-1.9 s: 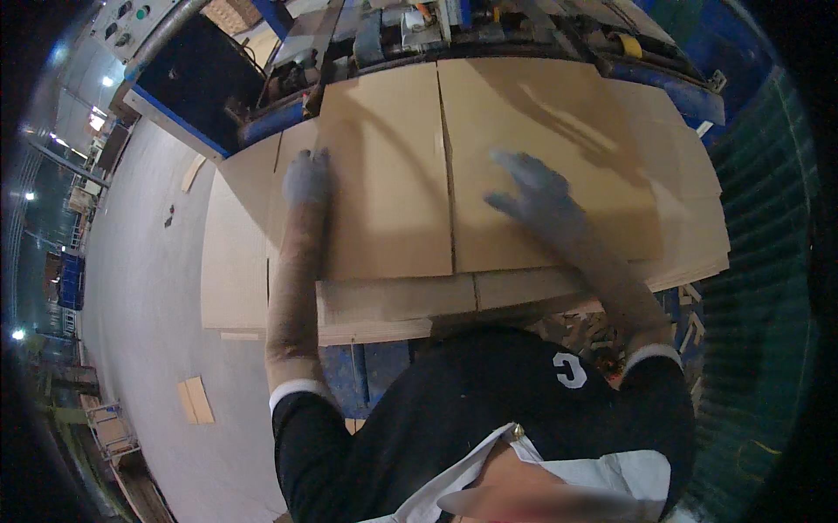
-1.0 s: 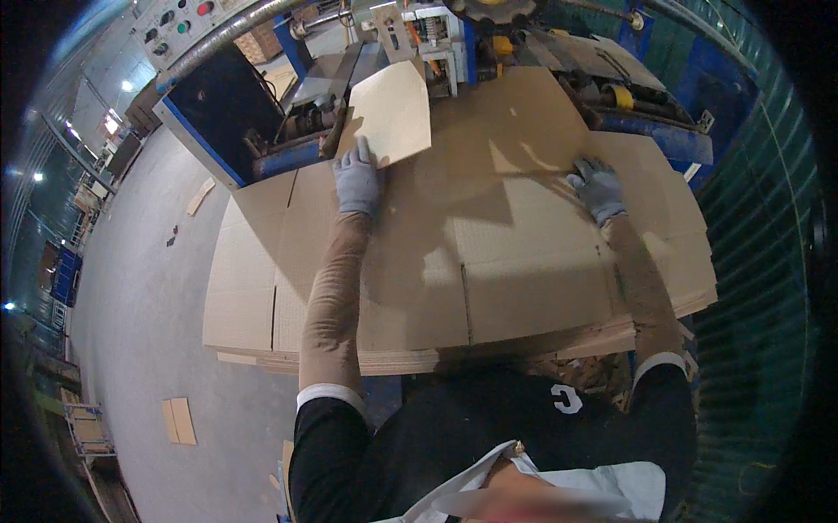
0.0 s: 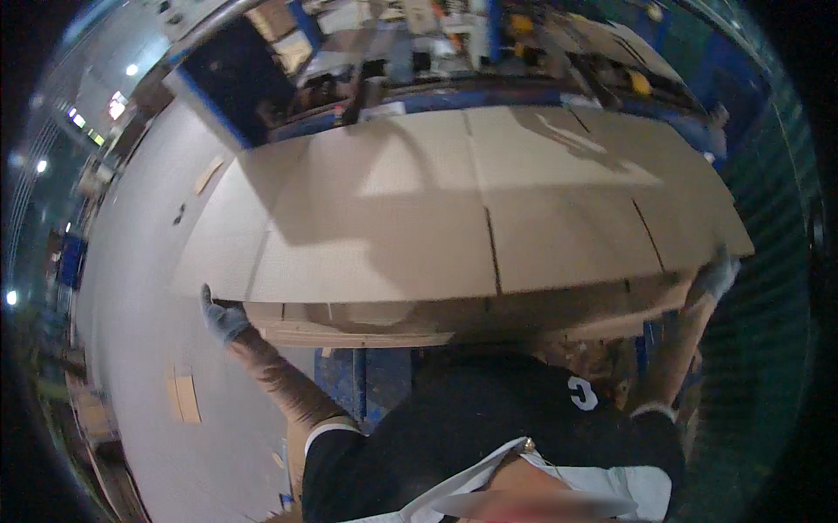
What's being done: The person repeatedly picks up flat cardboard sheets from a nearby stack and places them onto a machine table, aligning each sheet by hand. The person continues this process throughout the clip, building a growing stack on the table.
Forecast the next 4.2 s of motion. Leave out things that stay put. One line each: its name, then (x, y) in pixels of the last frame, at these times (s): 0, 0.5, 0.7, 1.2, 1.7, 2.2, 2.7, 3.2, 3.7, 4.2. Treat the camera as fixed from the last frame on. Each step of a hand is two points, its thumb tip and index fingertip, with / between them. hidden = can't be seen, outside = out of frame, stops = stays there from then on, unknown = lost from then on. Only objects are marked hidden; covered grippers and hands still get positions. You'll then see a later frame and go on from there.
brown cardboard box blank: (471, 199) (512, 220) (509, 211) (489, 131) (506, 56) hidden hidden hidden hidden hidden
brown cardboard box blank: hidden (300, 222) (300, 222) (300, 222) (494, 197) (485, 211) (484, 213) (487, 212) (496, 202) (496, 169)
left hand: (209, 290)/(214, 278) (353, 313)/(351, 284) (396, 306)/(417, 280) (399, 200)/(401, 163) (260, 253)/(236, 278) (200, 301)/(194, 294) (222, 307)/(217, 291) (249, 330)/(241, 317) (378, 296)/(397, 272) (387, 263)/(404, 234)
right hand: (722, 244)/(729, 239) (590, 338)/(580, 320) (574, 323)/(564, 302) (569, 213)/(571, 172) (672, 247)/(698, 246) (714, 265)/(726, 259) (707, 267)/(719, 248) (722, 294)/(729, 287) (584, 310)/(577, 286) (577, 258)/(585, 210)

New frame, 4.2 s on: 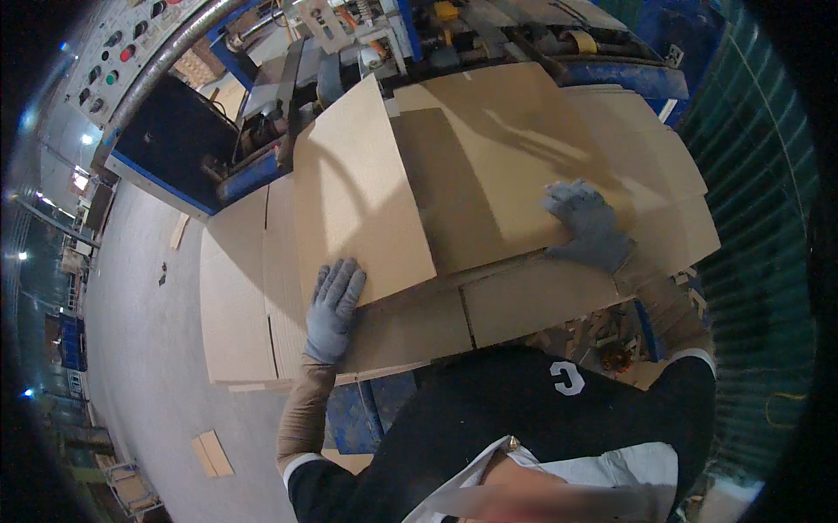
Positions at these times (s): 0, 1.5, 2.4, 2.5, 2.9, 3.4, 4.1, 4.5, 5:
brown cardboard box blank: (458, 307) (474, 220) (473, 248) (484, 251) (461, 225) (420, 144) (319, 57) hidden hidden
brown cardboard box blank: hidden hidden hidden hidden (258, 286) (258, 286) (400, 231) (374, 257) (458, 248)
left hand: (356, 302)/(365, 271) (234, 328)/(224, 349) (210, 366)/(207, 350) (229, 371)/(222, 354) (370, 336)/(384, 306) (352, 232)/(351, 199) (250, 339)/(243, 362) (194, 385)/(189, 367) (238, 360)/(225, 345)
right hand: (552, 252)/(550, 200) (678, 208)/(687, 204) (712, 252)/(714, 236) (690, 275)/(692, 258) (579, 315)/(568, 291) (542, 198)/(538, 154) (670, 227)/(674, 214) (681, 208)/(687, 205) (703, 267)/(707, 250)

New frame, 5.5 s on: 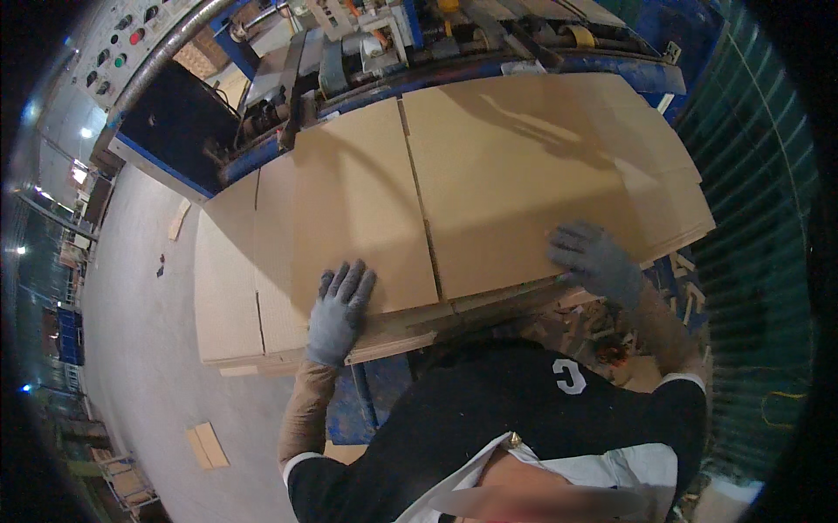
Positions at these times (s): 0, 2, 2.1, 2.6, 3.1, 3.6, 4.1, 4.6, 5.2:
brown cardboard box blank: (452, 194) (415, 65) (415, 65) hidden hidden hidden hidden hidden hidden
brown cardboard box blank: (249, 268) (249, 268) (249, 268) (445, 199) (461, 221) (448, 195) (426, 112) (416, 47) hidden
left hand: (360, 302)/(371, 272) (289, 222)/(243, 219) (233, 303)/(212, 327) (183, 355)/(183, 350) (235, 349)/(226, 335) (365, 307)/(376, 279) (362, 176)/(355, 146) (230, 305)/(223, 337) (192, 346)/(192, 348)
right hand: (563, 275)/(552, 253) (603, 165)/(614, 147) (650, 210)/(667, 193) (673, 197)/(693, 194) (670, 267)/(680, 239) (549, 279)/(540, 247) (511, 162)/(511, 124) (655, 205)/(675, 194) (695, 193)/(699, 187)

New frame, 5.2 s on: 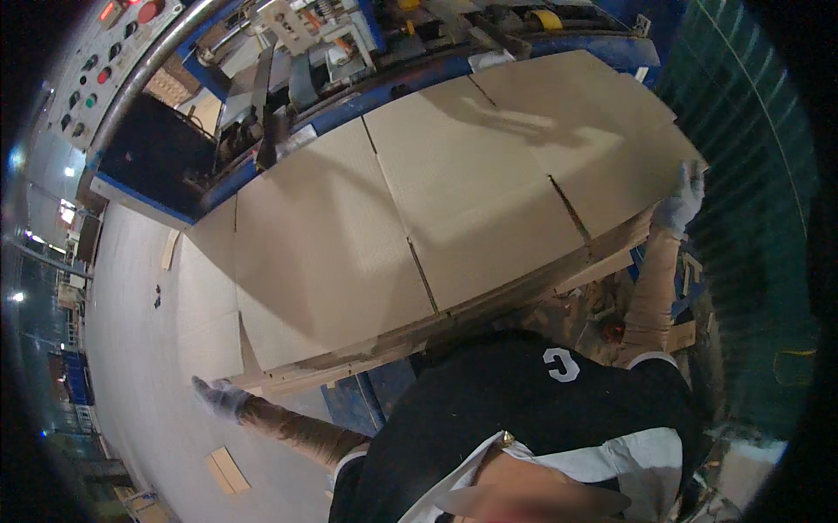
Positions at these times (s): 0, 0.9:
brown cardboard box blank: (416, 212) (429, 200)
left hand: (196, 375)/(196, 376) (349, 326)/(354, 293)
right hand: (679, 164)/(683, 157) (532, 282)/(520, 255)

